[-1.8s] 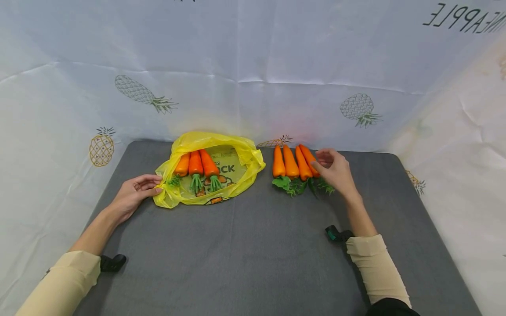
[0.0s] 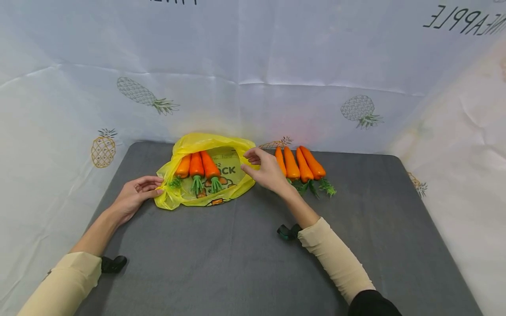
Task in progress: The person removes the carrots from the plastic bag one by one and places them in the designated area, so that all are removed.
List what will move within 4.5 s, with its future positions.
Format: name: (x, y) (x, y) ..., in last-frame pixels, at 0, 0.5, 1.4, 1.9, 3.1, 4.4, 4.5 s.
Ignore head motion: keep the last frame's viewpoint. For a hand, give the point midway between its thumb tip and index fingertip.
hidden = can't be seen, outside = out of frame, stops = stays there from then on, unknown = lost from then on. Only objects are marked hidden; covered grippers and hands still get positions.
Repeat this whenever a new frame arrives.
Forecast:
dark orange carrot with green stalks: (210, 166) (210, 166) (209, 166) (210, 166) (223, 170) (304, 152) (309, 151)
right hand: (241, 162) (220, 166) (206, 171) (209, 171) (227, 176) (311, 159) (317, 160)

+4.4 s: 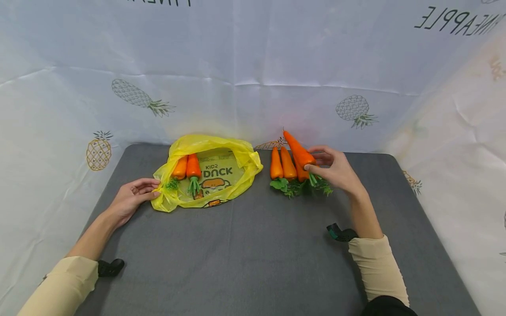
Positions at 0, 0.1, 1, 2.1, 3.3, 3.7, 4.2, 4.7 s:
dark orange carrot with green stalks: (300, 152) (305, 151) (324, 163) (321, 167) hidden (322, 167) stops
right hand: (307, 159) (313, 159) (333, 171) (328, 174) (307, 161) (282, 158) (256, 156) (232, 155)

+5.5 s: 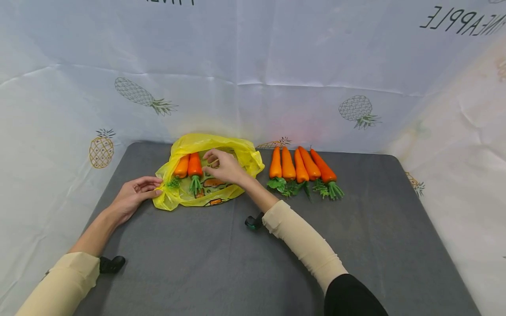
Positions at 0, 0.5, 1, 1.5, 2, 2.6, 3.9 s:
dark orange carrot with green stalks: (195, 164) (195, 165) (195, 166) (198, 167) (202, 167) (210, 172) (302, 151)
right hand: (201, 164) (188, 169) (187, 173) (190, 174) (195, 175) (207, 183) (305, 161)

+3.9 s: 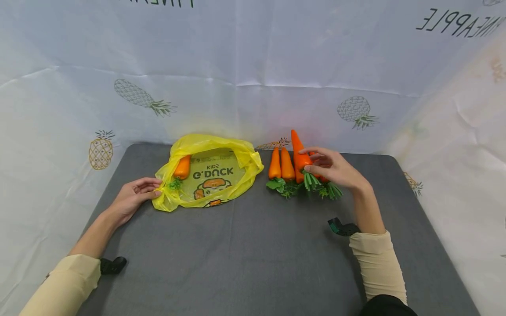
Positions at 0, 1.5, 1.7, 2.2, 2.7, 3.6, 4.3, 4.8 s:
dark orange carrot with green stalks: (300, 152) (336, 167) stops
right hand: (304, 161) (341, 175) (341, 176) (342, 171) (332, 163) (277, 156) (221, 157) (191, 164)

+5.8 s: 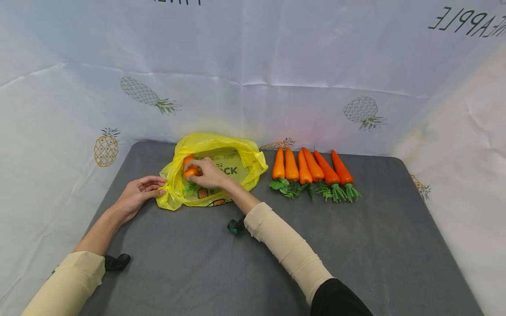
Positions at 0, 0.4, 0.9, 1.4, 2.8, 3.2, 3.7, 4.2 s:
light orange carrot with leafy top: (191, 167) (197, 165) (202, 165) (205, 166) (265, 174) (279, 196) (276, 208) (277, 207)
right hand: (183, 176) (191, 174) (197, 173) (203, 175) (270, 188) (282, 209) (279, 221) (278, 220)

